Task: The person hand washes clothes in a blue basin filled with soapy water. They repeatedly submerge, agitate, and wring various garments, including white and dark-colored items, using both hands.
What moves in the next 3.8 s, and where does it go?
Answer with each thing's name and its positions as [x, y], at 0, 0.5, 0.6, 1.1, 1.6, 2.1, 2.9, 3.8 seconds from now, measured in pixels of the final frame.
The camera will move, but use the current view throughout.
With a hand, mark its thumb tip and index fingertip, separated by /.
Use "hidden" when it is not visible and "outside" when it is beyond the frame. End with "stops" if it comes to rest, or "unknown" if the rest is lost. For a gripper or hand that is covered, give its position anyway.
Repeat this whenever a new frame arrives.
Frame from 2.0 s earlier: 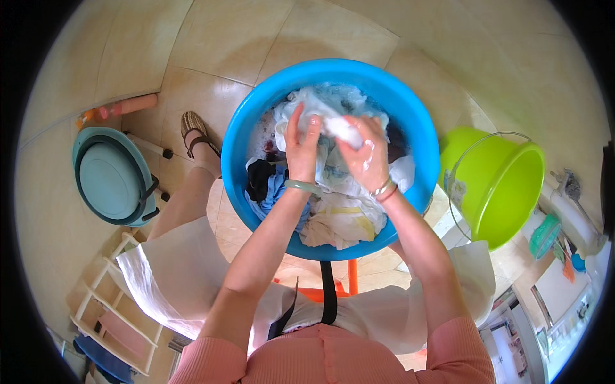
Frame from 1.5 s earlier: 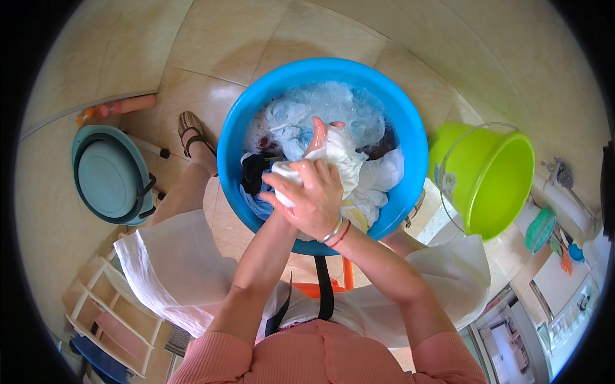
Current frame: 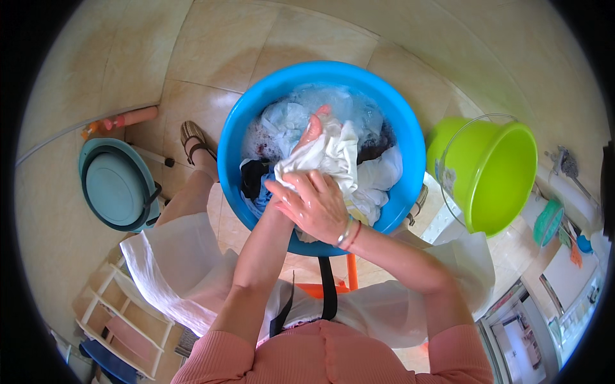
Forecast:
plain white garment: [325, 156] [318, 161] [333, 153] [325, 129] [319, 158] [326, 149] [327, 125] [362, 188]
left hand: [313, 117]/[329, 111] [300, 125]/[315, 131] [305, 126]/[318, 130] [311, 122]/[301, 104] [314, 121]/[313, 112] [298, 114]/[309, 131] [318, 134]/[322, 106] [356, 173]/[360, 148]
right hand: [285, 204]/[276, 187] [317, 133]/[322, 136] [339, 118]/[341, 125] [344, 127]/[344, 113] [286, 206]/[279, 198] [283, 169]/[293, 171] [346, 139]/[342, 127] [374, 159]/[368, 133]

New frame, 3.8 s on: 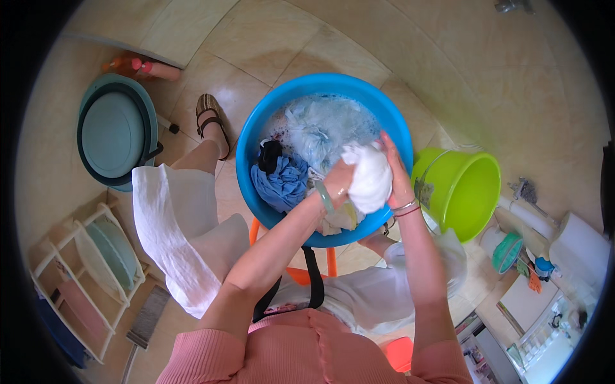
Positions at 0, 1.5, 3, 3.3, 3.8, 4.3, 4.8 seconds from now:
plain white garment: [368, 176] [400, 190] [384, 178] [415, 178] [472, 188] hidden hidden
white garment with blue print: [317, 132] [317, 132] [317, 132] [317, 132] [317, 132] [326, 139] [322, 149]
left hand: [367, 161]/[369, 148] [411, 246]/[425, 241] [371, 133]/[369, 136] [398, 150]/[393, 148] [427, 162]/[420, 166] [310, 167]/[319, 142] [303, 187]/[306, 174]
right hand: [385, 152]/[380, 136] [405, 157]/[401, 171] [411, 170]/[397, 155] [444, 159]/[436, 154] [486, 188]/[491, 189] [413, 170]/[413, 170] [369, 174]/[368, 169]

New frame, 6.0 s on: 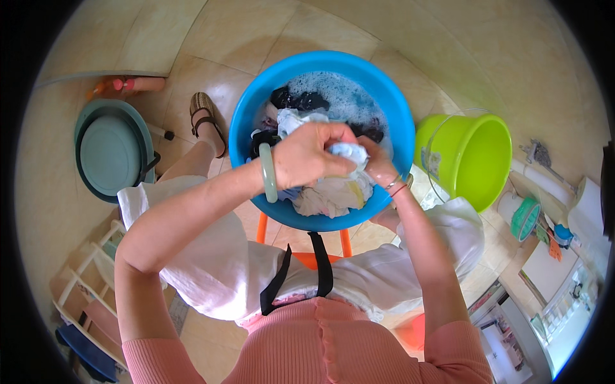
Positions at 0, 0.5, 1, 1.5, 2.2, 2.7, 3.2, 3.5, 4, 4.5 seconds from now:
white garment with blue print: [332, 144] [344, 143] [339, 140] [350, 147] [347, 145] [341, 149] [344, 167] stops
beige garment: hidden [278, 112] [278, 112] [278, 112] [286, 112] [296, 124] [352, 196] [375, 138] [331, 106] [330, 96]
left hand: [354, 167]/[354, 155] [300, 194]/[313, 183] [343, 200]/[350, 198] [279, 183]/[289, 153] [288, 128]/[285, 106] [285, 118]/[280, 116] [318, 146]/[307, 137] [355, 119]/[349, 112] [298, 99]/[300, 91] [287, 110]/[294, 102]
right hand: [351, 160]/[349, 147] [394, 159]/[393, 153] [362, 188]/[368, 164] [393, 176]/[393, 165] [355, 196]/[364, 195] [346, 199]/[353, 205] [332, 163]/[343, 139] [327, 136]/[326, 122] [380, 93]/[376, 87] [345, 123]/[344, 117]

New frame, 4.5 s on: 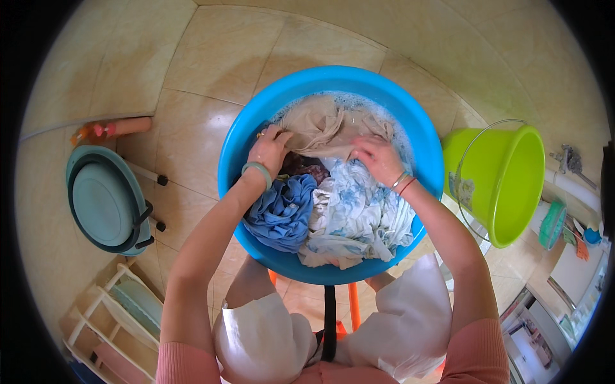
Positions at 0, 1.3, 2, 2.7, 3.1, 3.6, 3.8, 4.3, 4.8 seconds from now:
beige garment: [332, 128] [334, 134] [342, 151] [347, 153] [352, 161] [339, 154] [339, 152] stops
left hand: [284, 147]/[291, 136] [292, 132]/[283, 121] [338, 134]/[362, 134] [337, 161]/[355, 161] [339, 167]/[355, 165] [315, 133]/[342, 135] [316, 135]/[344, 135] [323, 156]/[339, 156] [325, 154]/[343, 149]
right hand: [356, 155]/[354, 148] [381, 135]/[386, 131] [327, 174]/[340, 174] [341, 157]/[344, 158] [338, 175]/[342, 175] [347, 133]/[351, 128] [315, 173]/[324, 173] [320, 159]/[325, 162] [323, 160]/[329, 166]

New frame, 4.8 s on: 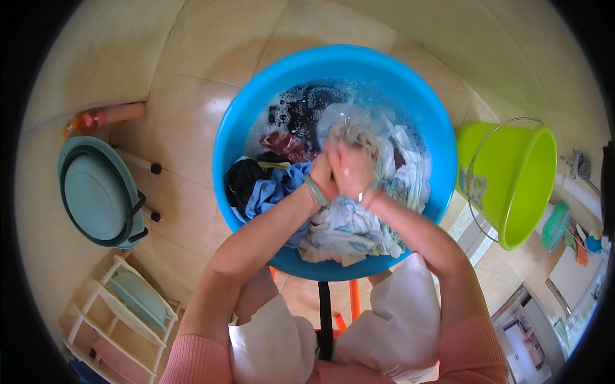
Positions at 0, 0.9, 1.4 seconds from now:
right hand: [330, 148]/[336, 154] [349, 109]/[355, 116] [353, 112]/[355, 117]

